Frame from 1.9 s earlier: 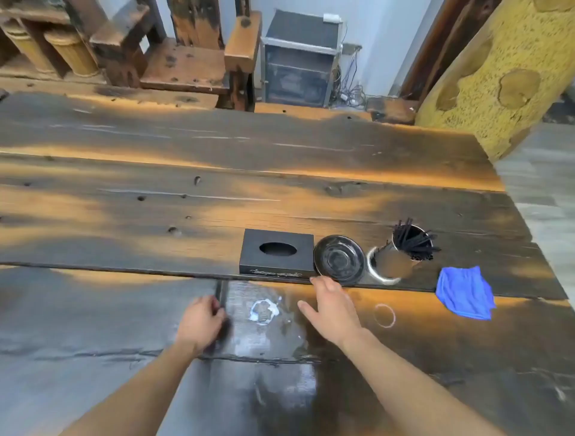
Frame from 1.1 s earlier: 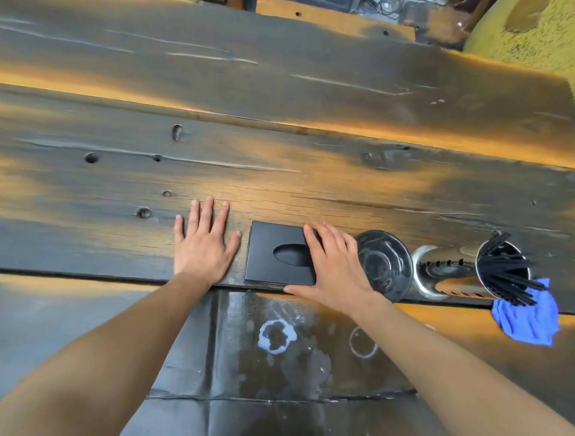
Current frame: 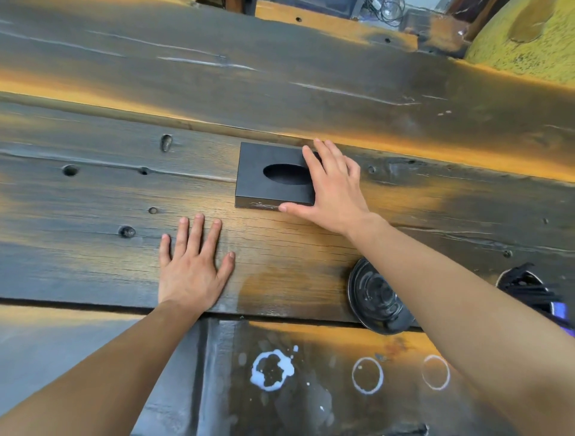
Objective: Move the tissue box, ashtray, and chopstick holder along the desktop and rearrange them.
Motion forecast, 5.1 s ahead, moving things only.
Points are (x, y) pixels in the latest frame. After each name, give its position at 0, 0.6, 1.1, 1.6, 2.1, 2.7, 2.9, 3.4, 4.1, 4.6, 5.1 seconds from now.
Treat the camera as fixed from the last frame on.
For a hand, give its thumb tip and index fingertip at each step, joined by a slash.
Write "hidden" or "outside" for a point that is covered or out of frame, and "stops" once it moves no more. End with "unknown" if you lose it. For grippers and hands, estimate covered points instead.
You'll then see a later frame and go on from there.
round black ashtray: (381, 296) (381, 296) (380, 282) (375, 201) (371, 191) stops
steel holder with black chopsticks: (521, 289) (521, 289) (521, 289) (521, 289) (521, 289) (521, 289) (492, 306) (480, 234) (454, 185) (447, 185) (447, 185)
blue rag: (561, 315) (561, 315) (561, 315) (561, 315) (561, 315) (561, 315) (561, 315) (561, 315) (561, 315) (556, 337) (531, 324)
left hand: (229, 249)/(213, 217) (310, 268)/(295, 236) (320, 271)/(306, 237) (321, 271)/(305, 237) (321, 271)/(306, 237) (321, 272)/(306, 239) stops
right hand: (280, 201)/(309, 147) (393, 317)/(418, 307) (402, 315)/(422, 299) (392, 231)/(408, 216) (389, 223)/(411, 222) (434, 304)/(482, 328) (438, 295)/(477, 303) (438, 237)/(476, 242) (427, 202)/(476, 211) (517, 305)/(560, 311) (517, 312)/(534, 307)

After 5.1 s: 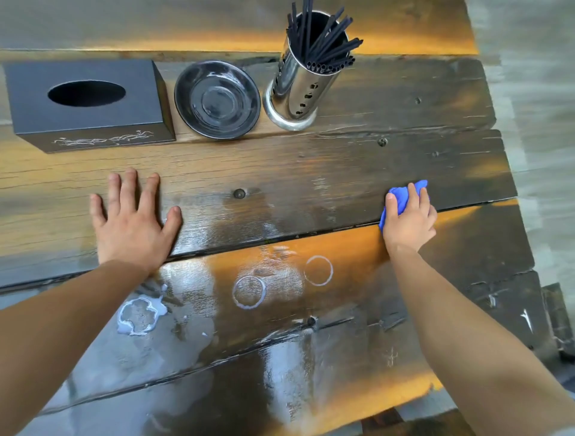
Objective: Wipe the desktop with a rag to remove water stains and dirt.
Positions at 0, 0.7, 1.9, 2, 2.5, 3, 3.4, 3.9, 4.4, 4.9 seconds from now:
blue rag: (402, 203) (289, 257) (120, 331) (132, 356) outside (260, 378) (237, 261) (211, 352) outside (354, 347)
left hand: (173, 207)/(148, 175) (142, 219)/(131, 191) (30, 347)/(2, 315) (29, 347)/(2, 314) (94, 366)/(69, 331) (154, 359)/(130, 324) (152, 359)/(129, 324) (152, 359)/(130, 325) (151, 357)/(131, 324) (224, 337)/(205, 303)
right hand: (392, 196)/(410, 188) (287, 237)/(278, 240) (107, 359)/(95, 327) (118, 384)/(103, 352) outside (254, 359)/(248, 335) (225, 255)/(221, 232) (197, 378)/(182, 350) outside/(221, 435) (361, 331)/(348, 319)

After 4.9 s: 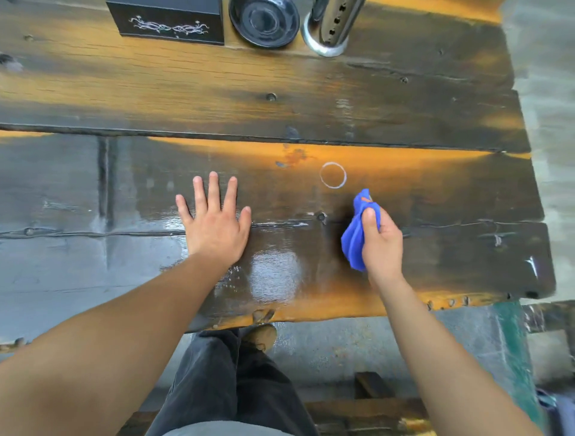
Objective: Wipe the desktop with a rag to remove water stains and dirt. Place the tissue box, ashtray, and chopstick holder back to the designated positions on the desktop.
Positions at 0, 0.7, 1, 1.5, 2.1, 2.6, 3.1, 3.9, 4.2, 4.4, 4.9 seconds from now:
black tissue box: (167, 19) (167, 19) (167, 19) (167, 19) (167, 19) (167, 19) (167, 19) outside (161, 8) (168, 37) (178, 85)
blue rag: (359, 231) (321, 158) (297, 197) (305, 267) (410, 207) (403, 210) stops
left hand: (243, 206)/(230, 178) (243, 206)/(229, 179) (243, 206)/(229, 179) (243, 207)/(229, 180) (243, 207)/(228, 180) (237, 206)/(232, 184) (133, 125)/(120, 123) (112, 106)/(82, 78) (111, 107)/(82, 79) (111, 106)/(82, 78) (105, 102)/(83, 77)
right hand: (367, 213)/(356, 208) (302, 158)/(304, 139) (277, 211)/(271, 189) (287, 275)/(278, 259) (406, 204)/(413, 190) (383, 195)/(402, 179) (238, 86)/(255, 64) (146, 13)/outside (147, 29)/outside (154, 61)/outside (163, 110)/(182, 51)

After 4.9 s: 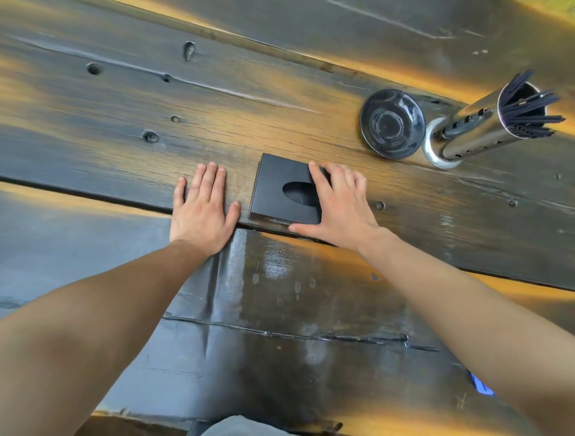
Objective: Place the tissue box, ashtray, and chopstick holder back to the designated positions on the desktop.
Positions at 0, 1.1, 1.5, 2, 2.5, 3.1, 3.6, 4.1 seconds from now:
round black ashtray: (393, 124) (393, 124) (393, 124) (391, 125) (393, 172) (386, 218) stops
left hand: (234, 198)/(217, 167) (262, 258)/(230, 228) (329, 269)/(288, 247) stops
right hand: (291, 226)/(316, 165) (366, 191)/(397, 162) (403, 151)/(407, 161) (408, 150)/(415, 144) (413, 194)/(419, 184) (409, 238)/(414, 226) (409, 238)/(419, 227) (459, 159)/(501, 156)

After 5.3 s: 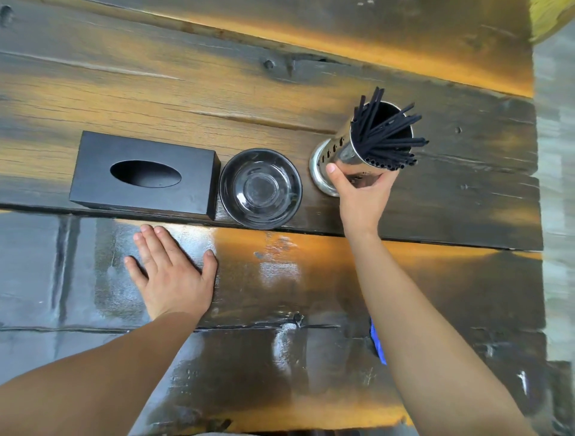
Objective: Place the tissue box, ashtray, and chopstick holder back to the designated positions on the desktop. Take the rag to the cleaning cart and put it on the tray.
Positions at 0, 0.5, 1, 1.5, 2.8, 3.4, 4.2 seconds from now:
steel holder with black chopsticks: (358, 151) (352, 185) (349, 188) (338, 188) (338, 188) (338, 188) hidden
blue rag: (378, 343) (378, 343) (378, 343) (378, 343) outside outside outside
left hand: (203, 251)/(151, 231) (202, 252)/(151, 231) (202, 252)/(151, 231) (202, 250)/(152, 230) (207, 293)/(185, 275) outside outside/(404, 429)
right hand: (328, 168)/(366, 158) (324, 207)/(357, 198) (321, 214)/(354, 204) (369, 290)/(406, 276) outside outside outside

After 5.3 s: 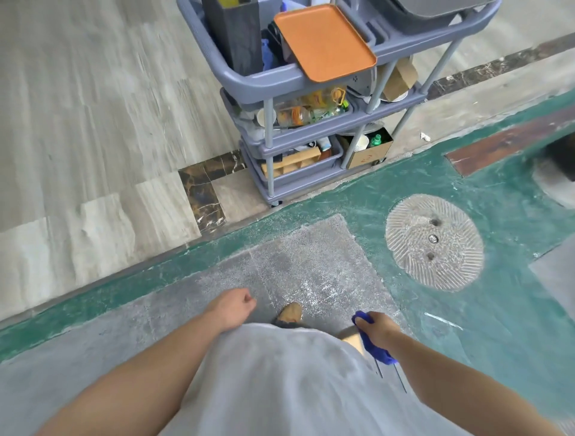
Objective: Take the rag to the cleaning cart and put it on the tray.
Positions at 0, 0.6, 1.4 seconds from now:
blue rag: (373, 338) (325, 200) (381, 127)
left hand: (252, 301)/(248, 310) (221, 228)/(222, 239) (295, 84)/(295, 86)
right hand: (357, 320)/(363, 329) (311, 193)/(314, 201) (370, 126)/(369, 128)

